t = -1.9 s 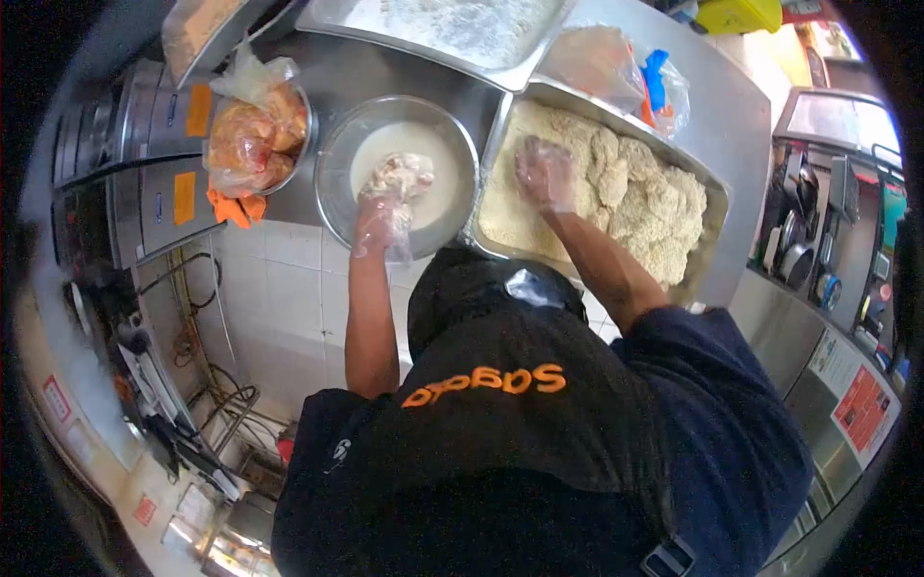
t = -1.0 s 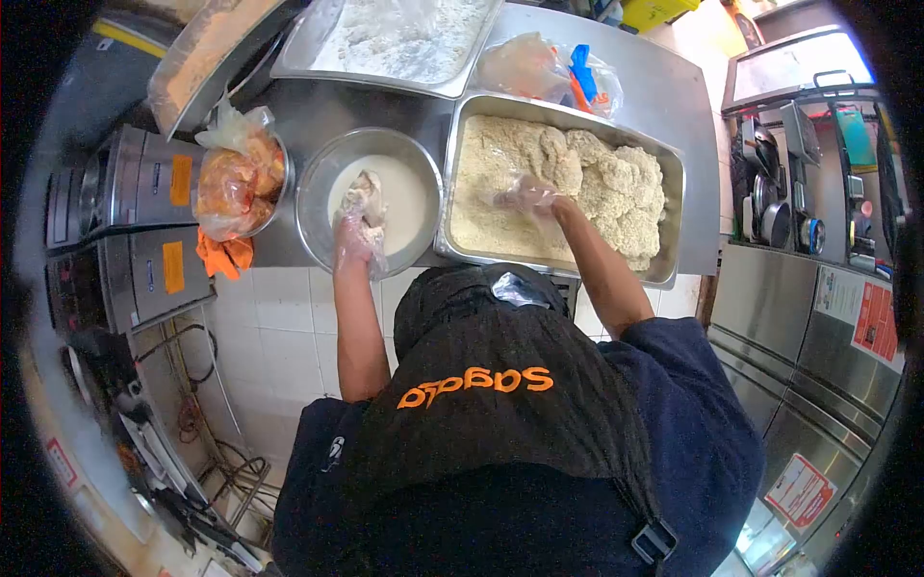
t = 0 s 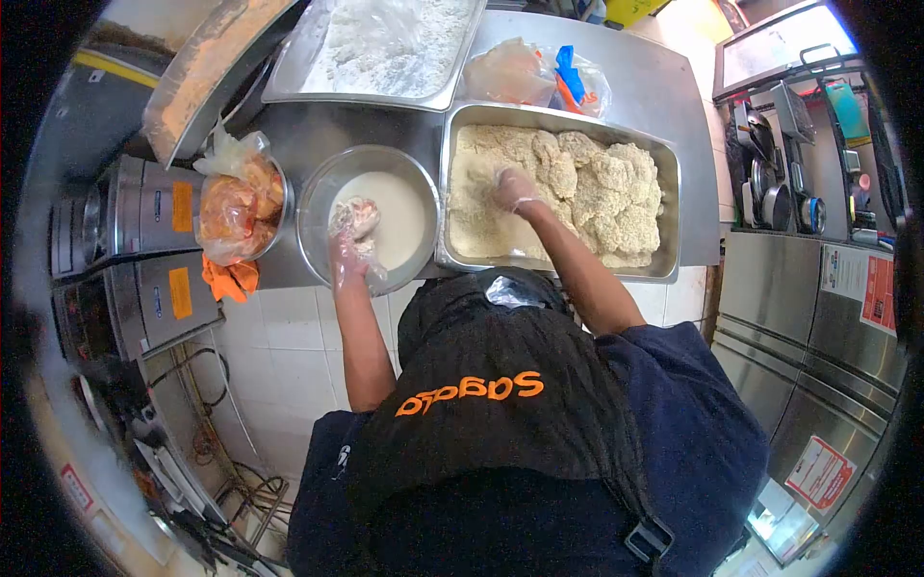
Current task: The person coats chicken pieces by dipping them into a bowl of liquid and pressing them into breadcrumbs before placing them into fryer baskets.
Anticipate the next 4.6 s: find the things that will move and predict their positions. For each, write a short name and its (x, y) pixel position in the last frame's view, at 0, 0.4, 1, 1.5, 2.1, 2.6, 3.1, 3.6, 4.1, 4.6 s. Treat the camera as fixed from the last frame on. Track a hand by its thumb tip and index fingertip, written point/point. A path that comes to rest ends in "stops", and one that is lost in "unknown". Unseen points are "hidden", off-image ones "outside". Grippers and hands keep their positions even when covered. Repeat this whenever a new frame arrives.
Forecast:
breaded chicken piece: (494, 173) (507, 162) (570, 175) (542, 164) (560, 173) stops
batter-coated chicken piece: (357, 219) (353, 218) (356, 225) (350, 230) (365, 204) (490, 187) (490, 192) (490, 192) hidden hidden
left hand: (352, 212)/(358, 201) (348, 219)/(354, 209) (353, 221)/(356, 214) (352, 226)/(354, 216) (387, 204)/(375, 188) (500, 184)/(495, 185) (385, 206)/(379, 196) (388, 266)/(382, 258) (387, 279)/(394, 262) (402, 248)/(390, 228)
right hand: (484, 193)/(490, 186) (504, 160)/(502, 158) (581, 193)/(589, 180) (539, 170)/(540, 160) (532, 194)/(533, 187) (550, 196)/(549, 193) (528, 225)/(526, 218) (510, 250)/(515, 240) (478, 143)/(485, 140) (455, 216)/(455, 218)

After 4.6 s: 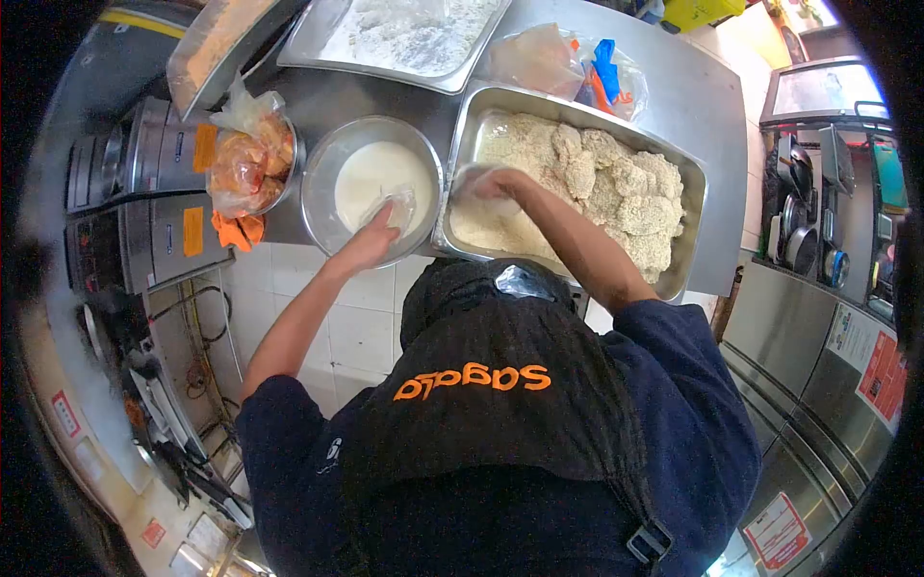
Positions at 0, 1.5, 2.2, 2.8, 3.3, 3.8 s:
batter-coated chicken piece: hidden (506, 162) (512, 162) (528, 182) (536, 163) (542, 151)
left hand: (397, 226)/(391, 204) (385, 275)/(386, 270) (378, 300)/(375, 293) (404, 306)/(408, 305) (388, 303)/(392, 301) (384, 309)/(389, 310)
right hand: (460, 199)/(461, 200) (469, 149)/(473, 133) (475, 180)/(494, 145) (522, 203)/(521, 182) (464, 201)/(467, 199) (526, 149)/(526, 146)

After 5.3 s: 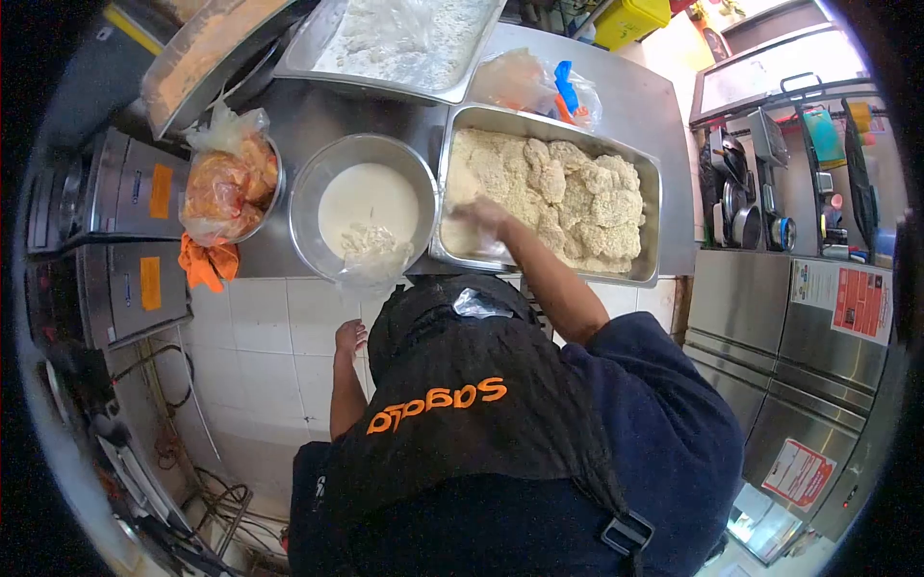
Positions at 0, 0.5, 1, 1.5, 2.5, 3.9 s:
steel tray of breadcrumbs: (549, 195) (549, 195) (549, 195) (549, 195) (584, 233) (283, 426)
batter-coated chicken piece: hidden (500, 157) (538, 179) (605, 205) hidden hidden
left hand: (356, 322)/(362, 320) (364, 336)/(368, 335) (362, 313)/(368, 311) (463, 314)/(460, 304) (506, 294)/(489, 286) (270, 513)/(257, 506)
right hand: (454, 216)/(454, 212) (493, 159)/(495, 155) (551, 187)/(560, 177) (607, 211)/(607, 199) (644, 248)/(642, 235) (376, 382)/(376, 377)

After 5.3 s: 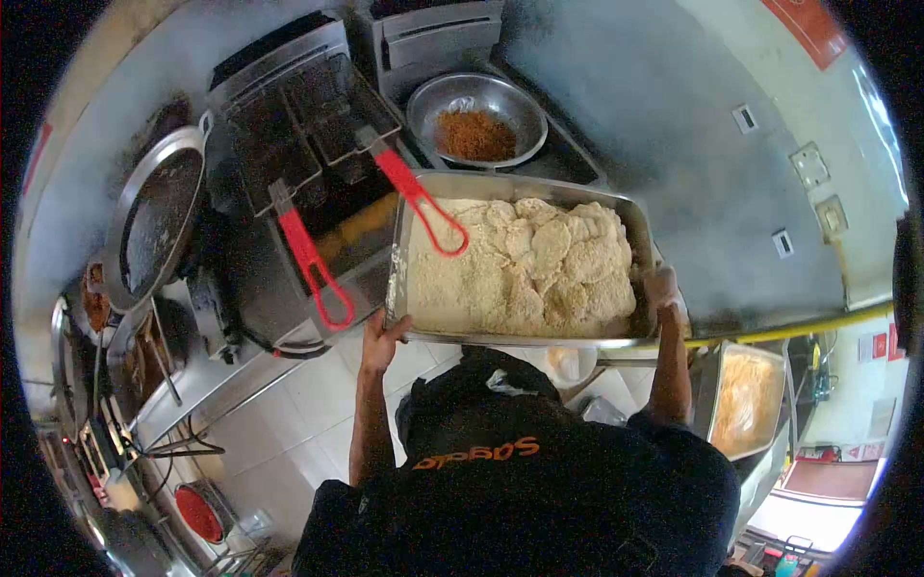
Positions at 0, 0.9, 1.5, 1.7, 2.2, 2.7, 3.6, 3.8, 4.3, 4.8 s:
breaded chicken piece: hidden (594, 217) (549, 227) (550, 231) (520, 209) (333, 119) (318, 161) stops
breaded chicken piece: hidden hidden hidden hidden hidden hidden (555, 300) (551, 295) (566, 216) (537, 205)
left hand: (410, 320)/(408, 311) (424, 387)/(415, 378) (400, 431)/(402, 430) (394, 436)/(399, 435) (354, 400)/(364, 397) (372, 443)/(379, 439) (361, 388)/(367, 388) (363, 389)/(371, 389) (368, 409)/(373, 406) (370, 405)/(376, 404)
right hand: (646, 265)/(648, 261) (599, 219)/(608, 203) (541, 229)/(548, 212) (544, 236)/(541, 216) (500, 209)/(459, 185) (298, 121)/(282, 110) (546, 283)/(551, 282) (541, 283)/(552, 274) (553, 190)/(543, 179) (509, 237)/(523, 208)

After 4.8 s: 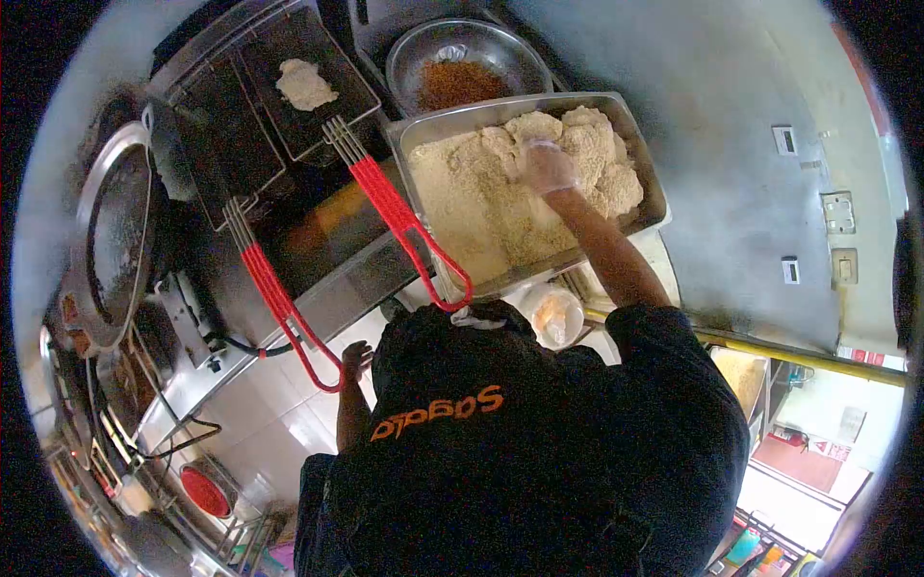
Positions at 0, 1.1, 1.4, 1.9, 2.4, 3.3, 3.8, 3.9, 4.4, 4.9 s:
breaded chicken piece: (536, 137) (421, 47) (322, 117) (322, 117) (322, 117) (322, 117) (322, 117) (322, 117) (322, 117) hidden
breaded chicken piece: hidden hidden hidden (507, 150) (522, 155) (483, 153) (494, 157) (506, 157) (492, 120) (323, 111)
left hand: (361, 342)/(365, 341) (354, 353)/(362, 350) (373, 365)/(376, 361) (353, 342)/(359, 340) (364, 350)/(370, 347) (366, 349)/(371, 345) (360, 350)/(367, 347) (359, 351)/(367, 348) (363, 352)/(368, 349) (368, 361)/(374, 357)
right hand: (518, 169)/(533, 141) (409, 27)/(370, 17) (381, 88)/(364, 78) (498, 163)/(506, 154) (535, 157)/(524, 149) (484, 165)/(496, 157) (487, 154)/(487, 117) (496, 151)/(498, 105) (466, 132)/(419, 81) (378, 88)/(354, 66)

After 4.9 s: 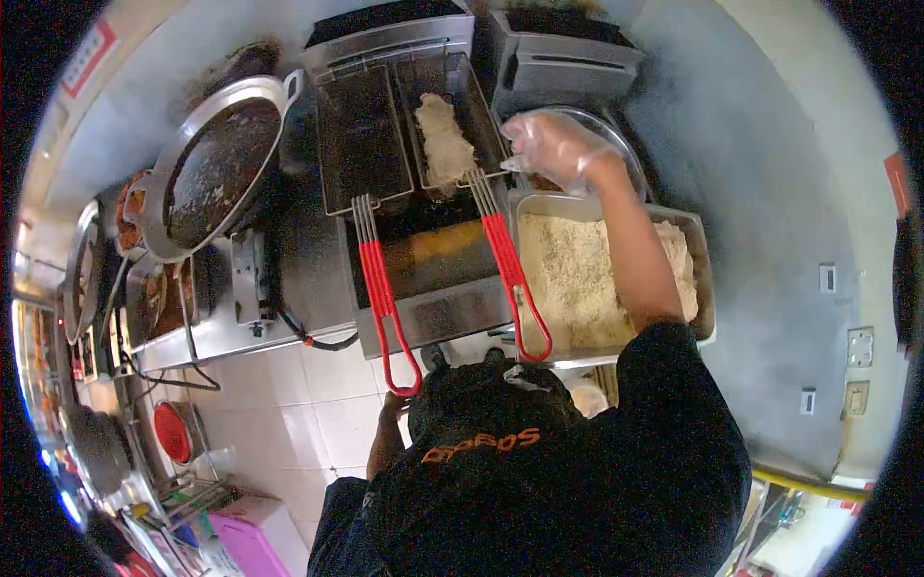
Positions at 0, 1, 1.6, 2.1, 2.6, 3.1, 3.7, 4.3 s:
breaded chicken piece: hidden (623, 291) (649, 264) (643, 257) (478, 92) (441, 124) stops
breaded chicken piece: hidden hidden hidden hidden hidden hidden (672, 298) (649, 308)
left hand: (403, 389)/(409, 388) (425, 365)/(429, 367) (428, 371)/(433, 370) (413, 367)/(422, 370) (403, 389)/(409, 390) (406, 370)/(413, 372) (433, 353)/(434, 353) (421, 361)/(426, 363)
right hand: (531, 158)/(516, 132) (648, 287)/(659, 291) (675, 263)/(678, 248) (668, 254)/(662, 226) (496, 87)/(488, 75) (621, 247)/(611, 233) (681, 291)/(685, 296) (664, 310)/(668, 301)

